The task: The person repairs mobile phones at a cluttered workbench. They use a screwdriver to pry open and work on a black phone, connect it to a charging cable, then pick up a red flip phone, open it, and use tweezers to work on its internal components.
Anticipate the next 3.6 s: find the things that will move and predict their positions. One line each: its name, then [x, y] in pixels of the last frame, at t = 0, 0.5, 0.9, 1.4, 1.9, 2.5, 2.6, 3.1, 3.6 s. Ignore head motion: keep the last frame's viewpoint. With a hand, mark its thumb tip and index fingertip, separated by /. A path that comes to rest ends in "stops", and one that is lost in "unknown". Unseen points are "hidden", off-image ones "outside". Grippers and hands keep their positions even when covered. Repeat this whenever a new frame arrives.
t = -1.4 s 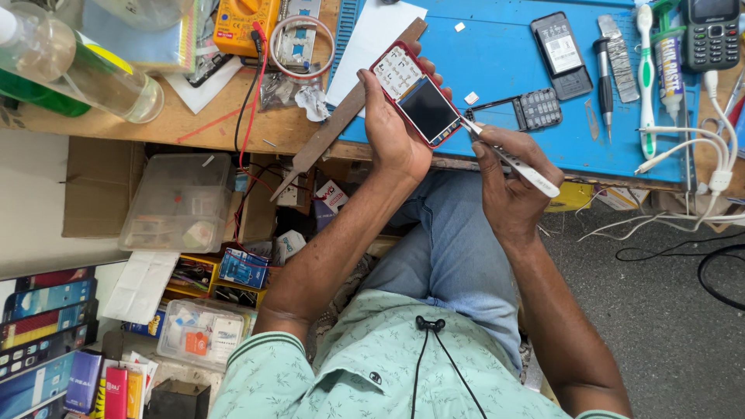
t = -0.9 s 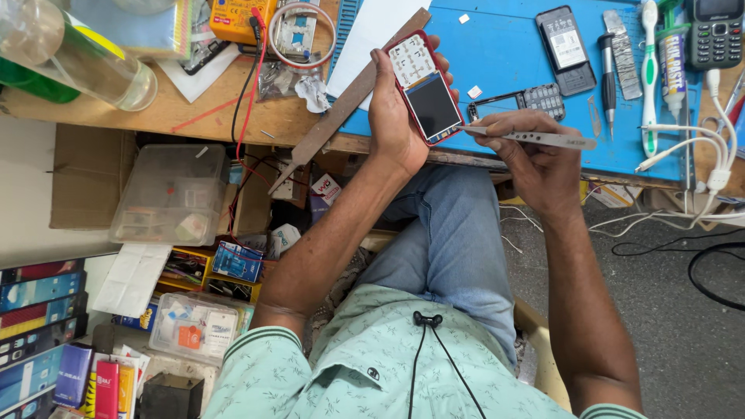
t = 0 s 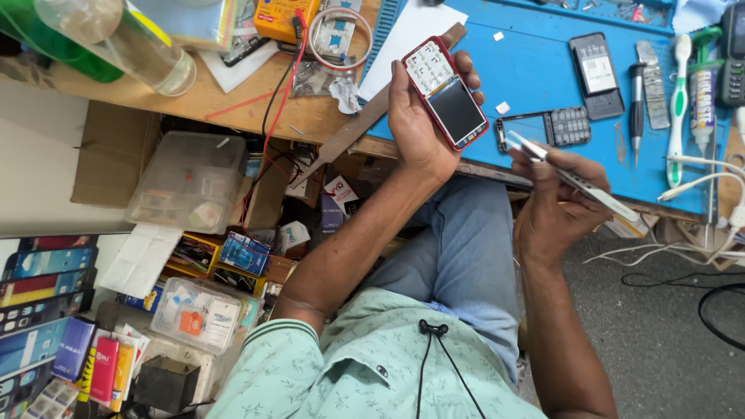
red phone with exposed screen and keypad: [443, 93] [448, 99] [449, 101] [450, 102] [454, 104] [452, 102] [450, 102] [449, 100] [464, 96]
silver metal tweezers: [572, 178] [502, 178] [487, 176] [492, 180] [478, 169] [473, 175] [458, 179] [506, 188] [536, 134]
left hand: [393, 65]/[449, 48] [396, 84]/[443, 57] [397, 88]/[442, 61] [401, 92]/[440, 66] [407, 93]/[447, 71] [406, 100]/[439, 74] [406, 99]/[435, 71] [395, 76]/[440, 63] [405, 69]/[448, 49]
right hand: [539, 160]/[556, 153] [466, 161]/[481, 143] [454, 160]/[466, 146] [456, 159]/[473, 143] [444, 154]/[458, 137] [442, 150]/[452, 131] [435, 153]/[439, 136] [475, 153]/[486, 129] [476, 134]/[513, 107]

